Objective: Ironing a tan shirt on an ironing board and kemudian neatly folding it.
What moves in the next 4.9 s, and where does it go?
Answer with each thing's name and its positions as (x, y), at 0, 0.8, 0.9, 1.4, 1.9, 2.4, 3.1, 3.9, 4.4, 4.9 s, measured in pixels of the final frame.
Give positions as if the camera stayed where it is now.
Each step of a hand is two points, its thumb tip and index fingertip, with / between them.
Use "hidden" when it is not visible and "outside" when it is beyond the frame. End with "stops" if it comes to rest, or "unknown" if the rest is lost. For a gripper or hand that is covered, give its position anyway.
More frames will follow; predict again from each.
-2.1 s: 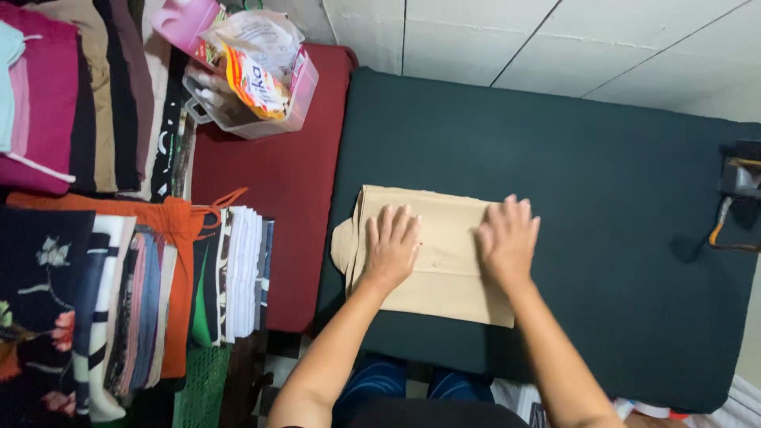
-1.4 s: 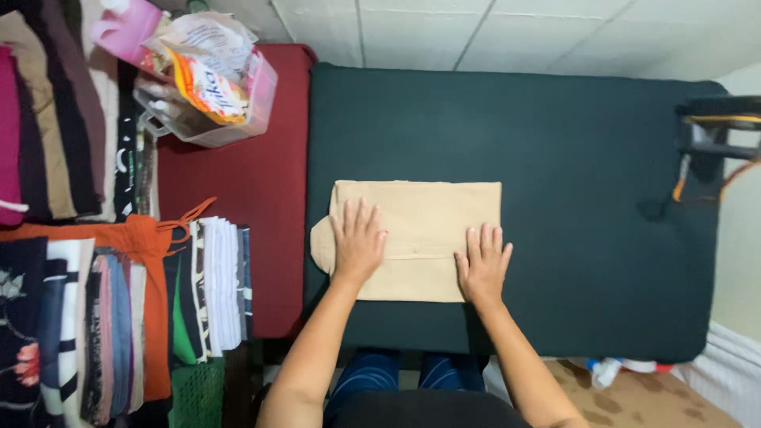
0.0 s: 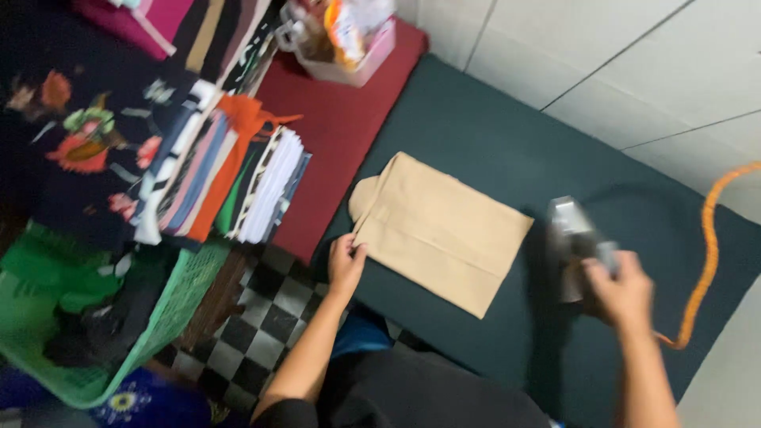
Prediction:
clothes iron with orange cord: (580, 250) (375, 265) (374, 264) (416, 251) (445, 196) (445, 158) (439, 150) (457, 248) (386, 254) (494, 316)
left hand: (365, 245)/(355, 236) (341, 244)/(338, 241) (339, 247)/(338, 241) (361, 238)/(362, 223) (399, 217)/(400, 195) (403, 180)/(402, 157) (393, 166)/(395, 144) (354, 201)/(362, 182) (343, 242)/(352, 224) (361, 230)/(375, 211)
right hand: (590, 262)/(609, 259) (376, 275)/(387, 262) (373, 271)/(383, 256) (422, 255)/(435, 246) (443, 202)/(453, 193) (444, 168)/(452, 156) (431, 164)/(442, 151) (465, 255)/(473, 245) (376, 265)/(384, 255) (494, 327)/(509, 309)

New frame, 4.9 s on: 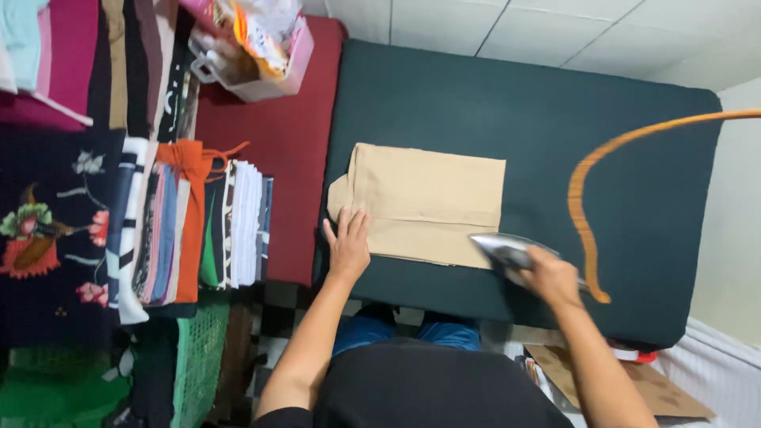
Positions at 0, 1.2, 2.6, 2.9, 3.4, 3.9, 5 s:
tan button-up shirt: (422, 206) (403, 176) (435, 191) stops
clothes iron with orange cord: (517, 260) (601, 268) (585, 243) (571, 247) (412, 220) (380, 174) (408, 236)
left hand: (362, 239)/(367, 216) (429, 209)/(419, 171) (446, 165)/(440, 162) (441, 167)/(434, 154) (368, 150)/(358, 134) (367, 130)/(362, 126) (370, 133)/(364, 128)
right hand: (523, 270)/(528, 248) (436, 230)/(435, 211) (593, 254)/(610, 241) (577, 261)/(591, 253) (416, 233)/(431, 224) (383, 181)/(399, 178) (409, 255)/(423, 250)

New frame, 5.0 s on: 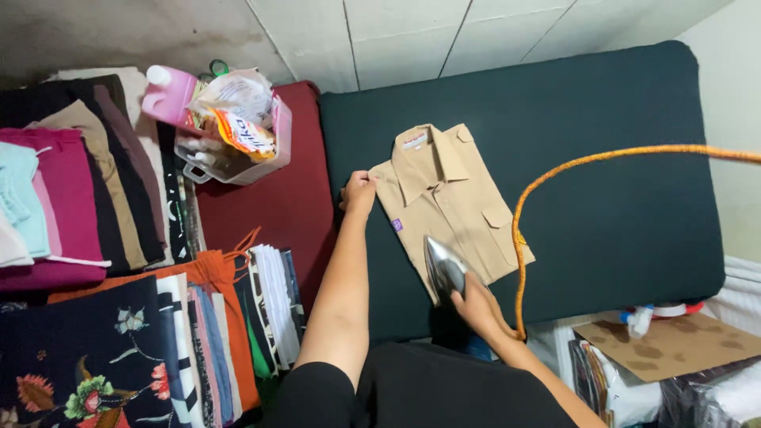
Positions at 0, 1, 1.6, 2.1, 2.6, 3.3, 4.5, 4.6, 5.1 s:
clothes iron with orange cord: (449, 273) (523, 224) (510, 187) (513, 209) (439, 252) (435, 247) (496, 253) (513, 246) (498, 184)
left hand: (376, 179)/(369, 176) (449, 188)/(445, 183) (439, 201)/(434, 180) (407, 207)/(384, 187) (390, 198)/(375, 184) (387, 202)/(377, 190) (446, 245)/(439, 217) (456, 250)/(449, 220) (480, 263)/(482, 236)
right hand: (454, 288)/(466, 278) (533, 231)/(541, 222) (509, 186)/(519, 178) (520, 212)/(530, 205) (441, 261)/(451, 250) (437, 250)/(446, 238) (500, 251)/(503, 232) (521, 248)/(529, 238) (495, 183)/(508, 173)

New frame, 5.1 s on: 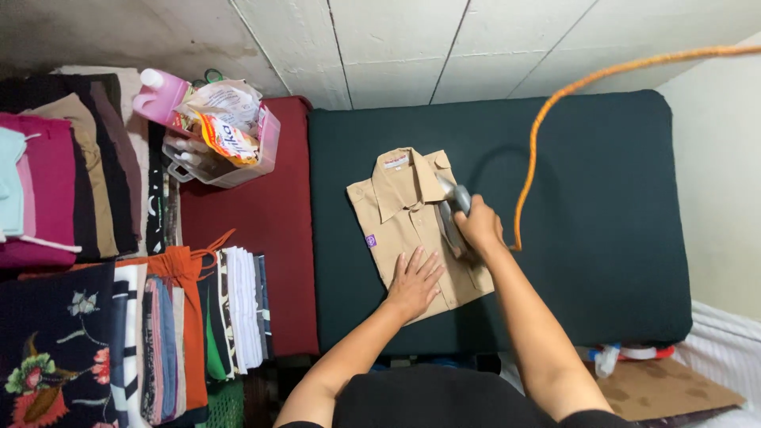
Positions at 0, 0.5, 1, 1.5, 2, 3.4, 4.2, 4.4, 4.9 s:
tan button-up shirt: (419, 234) (419, 234) (419, 234) (419, 234) (419, 234) (419, 234) (411, 241) (411, 257) (410, 290)
clothes iron with orange cord: (459, 216) (473, 241) (492, 306) (394, 279) (421, 325) (523, 275) (561, 233) stops
left hand: (438, 291)/(442, 265) (435, 292)/(445, 268) (393, 302)/(388, 273) (372, 311)/(366, 284) (373, 311)/(383, 284) (415, 324)/(413, 320) (363, 326)/(385, 313) (364, 330)/(384, 313) (370, 322)/(393, 315)
right hand: (458, 214)/(472, 207) (475, 243)/(490, 237) (499, 316)/(512, 309) (395, 284)/(406, 274) (419, 341)/(429, 324) (528, 277)/(542, 271) (447, 332)/(442, 327) (439, 357)/(437, 351) (456, 385)/(470, 380)

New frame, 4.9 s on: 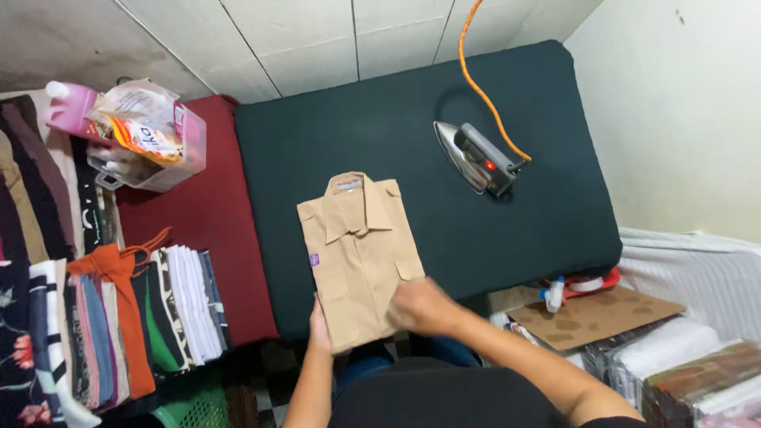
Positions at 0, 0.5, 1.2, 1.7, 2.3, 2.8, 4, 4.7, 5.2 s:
tan button-up shirt: (363, 259) (366, 261) (367, 252) (353, 256) (355, 280) (340, 278) (186, 321) outside outside
clothes iron with orange cord: (478, 159) (466, 149) (475, 130) (475, 130) (475, 130) (475, 130) (475, 130) hidden hidden
left hand: (321, 290)/(344, 281) (308, 293)/(340, 289) (331, 312)/(347, 306) (322, 320)/(343, 306) (301, 300)/(331, 286) (298, 290)/(330, 276) outside outside outside
right hand: (393, 315)/(404, 308) (459, 136)/(477, 122) (384, 208)/(387, 201) (365, 350)/(347, 338) (365, 370)/(338, 360) (360, 399)/(336, 391) (308, 345)/(318, 340) outside/(35, 417) outside

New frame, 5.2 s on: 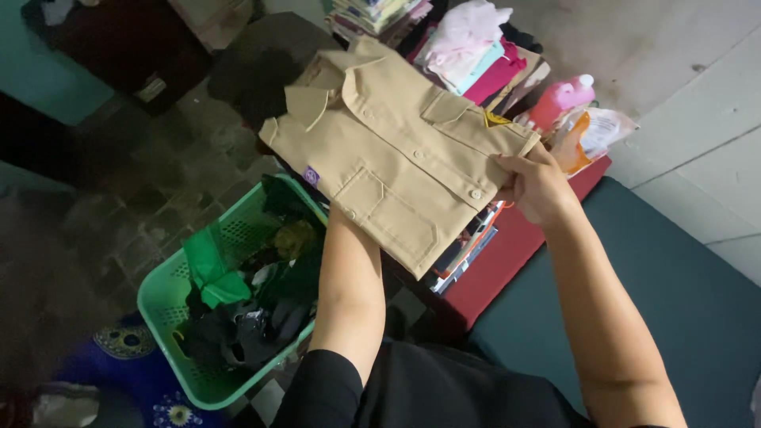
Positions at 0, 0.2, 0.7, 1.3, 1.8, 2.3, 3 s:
tan button-up shirt: (395, 155) (398, 144) (385, 144) (395, 154) (412, 152) (403, 152) (403, 152)
left hand: (253, 195)/(297, 184) (251, 176)/(295, 167) (267, 81)/(314, 77) (257, 77)/(296, 70) (401, 117)/(404, 92) (412, 130)/(413, 116) (389, 135)/(387, 107)
right hand: (503, 156)/(498, 138) (499, 149)/(495, 129) (481, 145)/(481, 125) (501, 158)/(512, 141) (525, 145)/(536, 134) (431, 178)/(437, 138) (429, 181)/(432, 142)

